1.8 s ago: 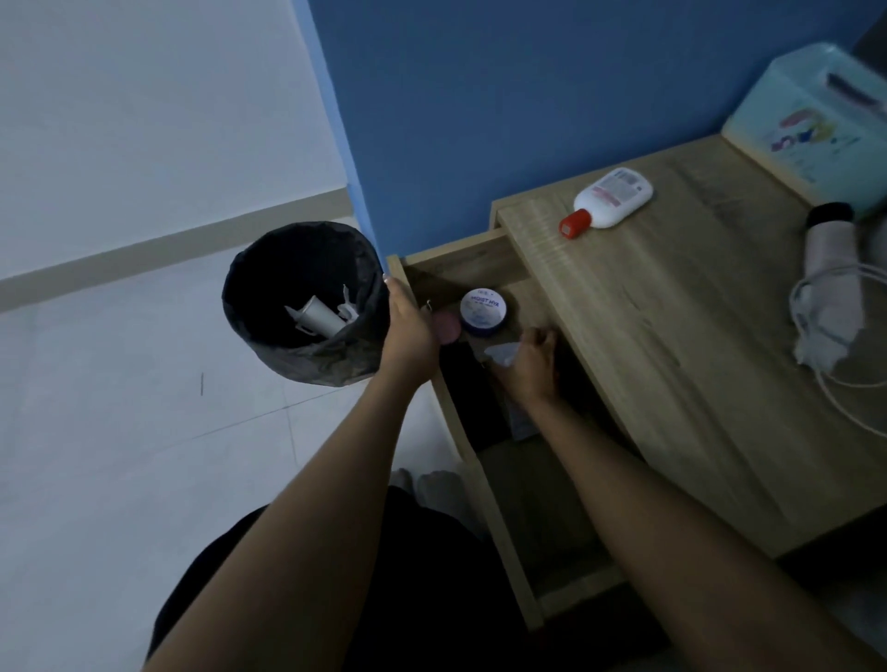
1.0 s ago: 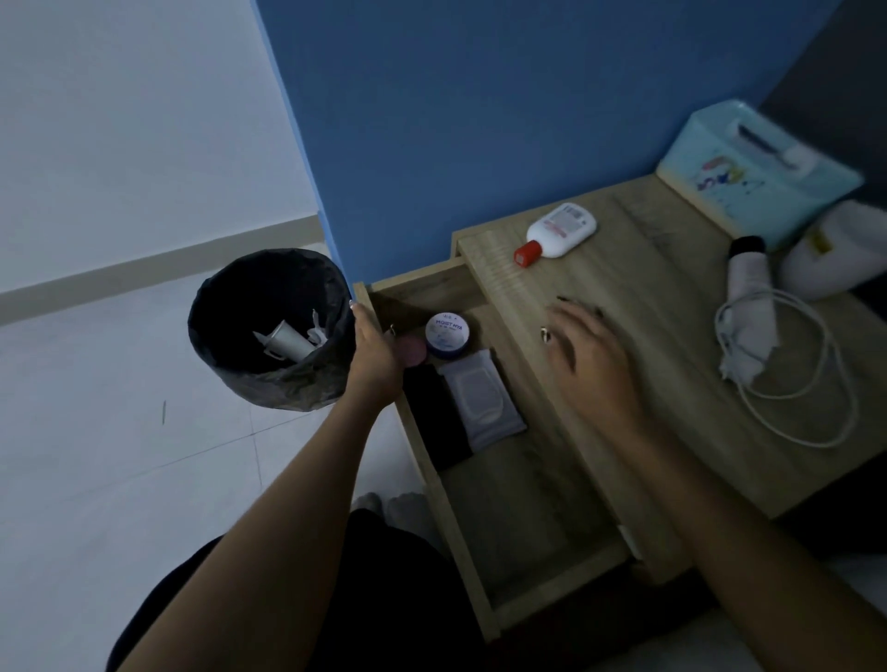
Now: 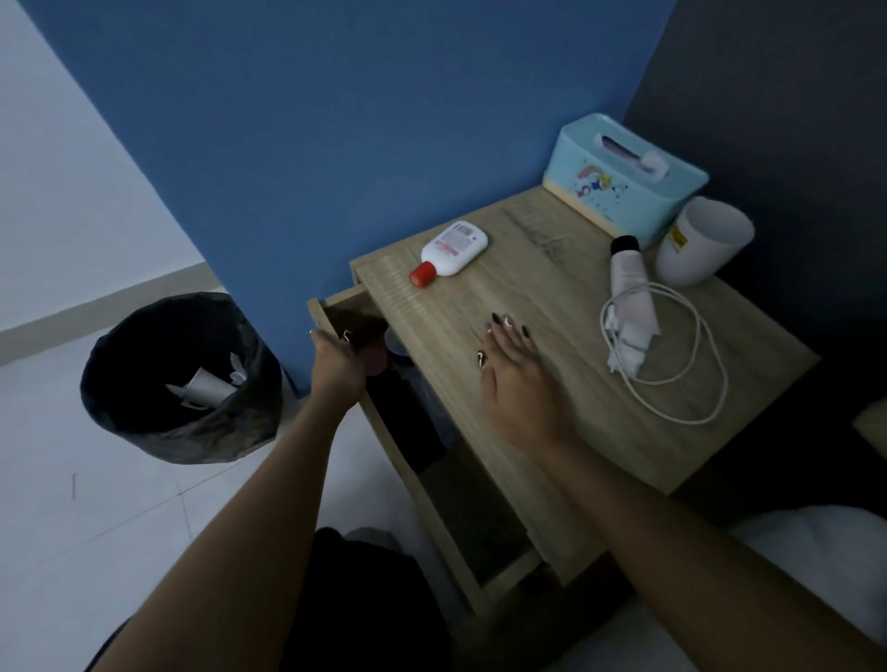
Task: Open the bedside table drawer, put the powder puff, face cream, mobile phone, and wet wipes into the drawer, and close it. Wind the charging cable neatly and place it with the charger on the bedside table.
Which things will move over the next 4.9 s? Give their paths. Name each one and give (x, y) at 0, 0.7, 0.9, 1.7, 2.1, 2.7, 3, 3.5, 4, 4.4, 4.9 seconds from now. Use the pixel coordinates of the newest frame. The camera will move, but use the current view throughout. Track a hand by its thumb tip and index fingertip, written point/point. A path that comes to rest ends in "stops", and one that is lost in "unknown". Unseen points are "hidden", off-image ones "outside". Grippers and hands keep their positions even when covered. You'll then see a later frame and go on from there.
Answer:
wooden drawer: (416, 460) (466, 445) (469, 445) (510, 522) (510, 522) (510, 522) hidden hidden hidden hidden hidden
white charging cable: (665, 352) (665, 352) (665, 352) (665, 352) (670, 325) (735, 89) (706, 100) outside outside outside hidden
left hand: (348, 343)/(335, 333) (422, 297)/(393, 313) (420, 297)/(396, 311) (465, 280)/(404, 258) (505, 333)/(443, 291) outside outside unknown
right hand: (489, 359)/(489, 330) (492, 355)/(491, 332) (493, 356)/(491, 334) (632, 369)/(657, 340) (654, 374)/(652, 357) outside outside unknown

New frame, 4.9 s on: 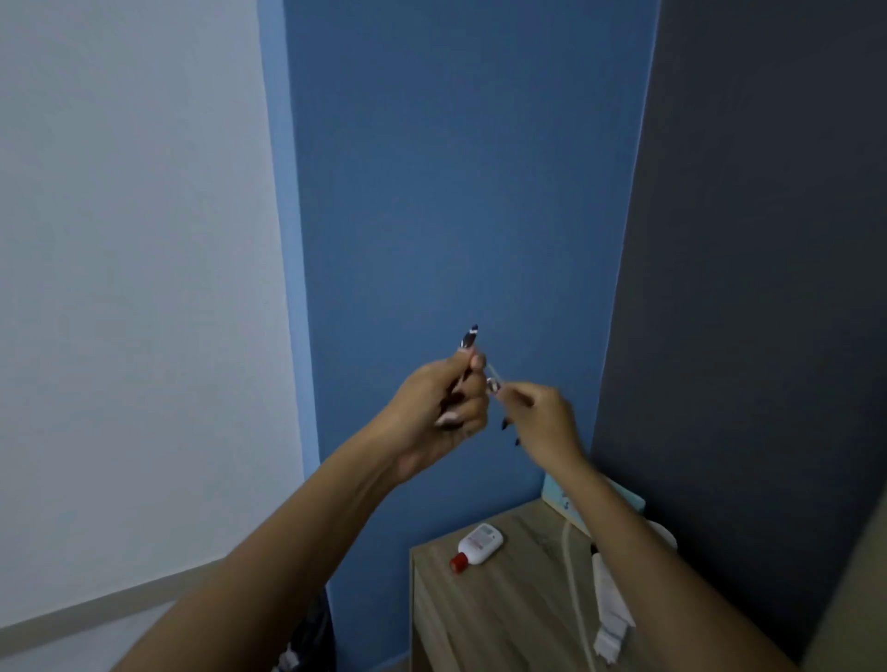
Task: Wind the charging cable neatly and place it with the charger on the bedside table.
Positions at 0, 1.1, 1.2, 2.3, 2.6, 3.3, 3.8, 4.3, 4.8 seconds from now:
white charging cable: (492, 382) (473, 398) (471, 389) (453, 424) (398, 386) (420, 474) (414, 470) (431, 430) (445, 420)
left hand: (469, 343)/(478, 371) (500, 398)/(484, 428) (493, 355)/(493, 374) (490, 369)/(457, 402) (415, 357)/(417, 384) (438, 446)/(449, 473) (428, 422)/(419, 489) (445, 361)/(433, 416) (438, 352)/(432, 403)
right hand: (497, 384)/(499, 413) (479, 408)/(467, 387) (447, 412)/(438, 398) (432, 436)/(421, 446) (363, 456)/(369, 486) (410, 476)/(411, 484) (420, 459)/(425, 480) (454, 392)/(452, 407) (469, 363)/(447, 363)

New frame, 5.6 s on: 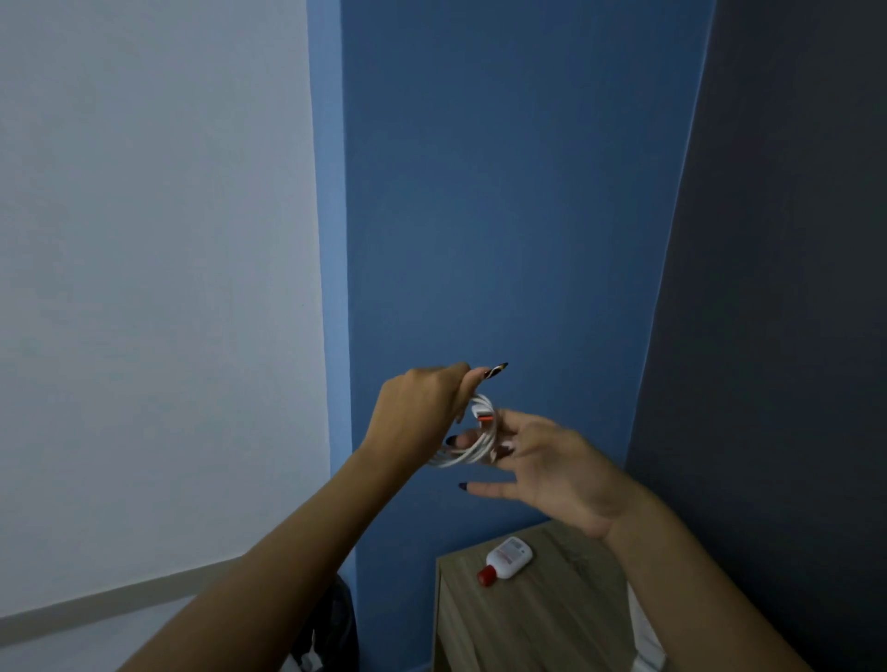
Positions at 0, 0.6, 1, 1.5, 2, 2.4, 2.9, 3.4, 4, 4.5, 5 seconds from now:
white charging cable: (468, 432) (497, 433) (532, 438) (577, 488) (628, 483) (691, 545) outside outside outside stops
white charger plug: hidden hidden hidden (646, 667) (646, 667) (646, 667) (646, 667) (646, 667) (664, 661) (711, 626) (708, 631)
left hand: (483, 370)/(453, 400) (491, 365)/(473, 422) (504, 421)/(515, 430) (547, 469)/(558, 478) (569, 422)/(593, 443) (571, 507)/(584, 507) (600, 564)/(613, 562) (610, 586)/(619, 582) outside/(658, 640) (709, 648)/(696, 617) (700, 647)/(690, 625)
right hand: (494, 445)/(455, 433) (522, 397)/(504, 406) (543, 401)/(531, 402) (587, 449)/(581, 454) (642, 454)/(636, 458) (712, 532)/(708, 533) outside outside outside outside outside

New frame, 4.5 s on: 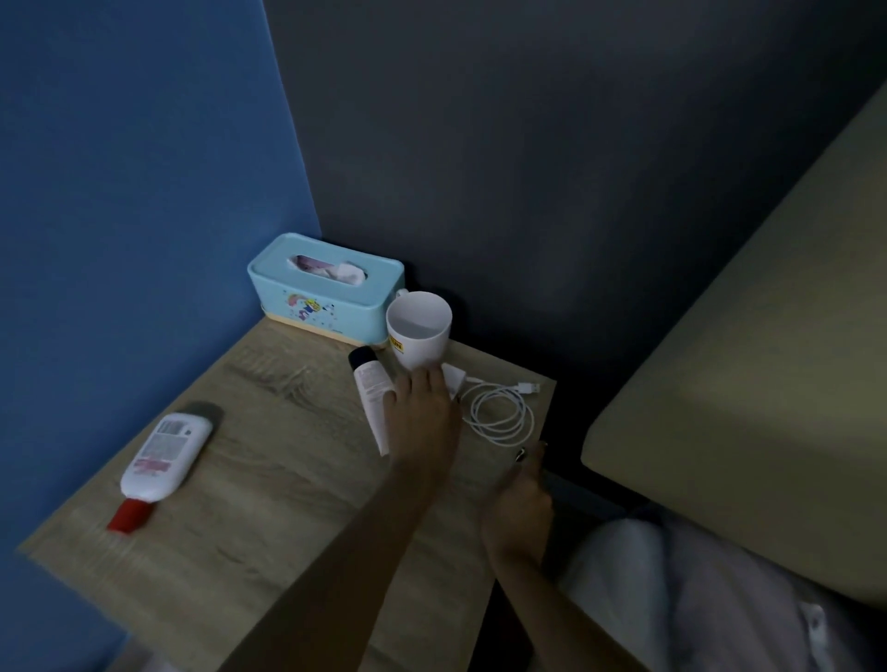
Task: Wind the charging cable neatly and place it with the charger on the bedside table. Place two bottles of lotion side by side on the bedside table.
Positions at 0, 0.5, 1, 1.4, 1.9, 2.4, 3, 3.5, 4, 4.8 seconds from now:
white lotion bottle with red cap: (164, 461) (164, 461) (164, 461) (164, 461) (176, 449) (183, 443) (218, 406) (215, 405) (256, 349) (273, 312)
pale pink lotion tube with black cap: (373, 396) (373, 396) (373, 396) (373, 396) (364, 387) (338, 399) (308, 389) (316, 395) (325, 327) (312, 302)
left hand: (453, 404)/(434, 376) (445, 402)/(431, 383) (436, 409)/(412, 384) (231, 490)/(236, 490) (181, 476)/(137, 426) (180, 467)/(154, 425) (223, 402)/(180, 362) (242, 434)/(173, 401) (271, 372)/(227, 346) (287, 342)/(245, 313)
right hand: (512, 471)/(549, 438) (516, 474)/(550, 439) (515, 469)/(548, 436) (431, 539)/(446, 523) (349, 436)/(361, 372) (346, 412)/(342, 373) (304, 393)/(317, 369) (305, 439)/(311, 400) (309, 360)/(324, 341) (300, 343)/(318, 339)

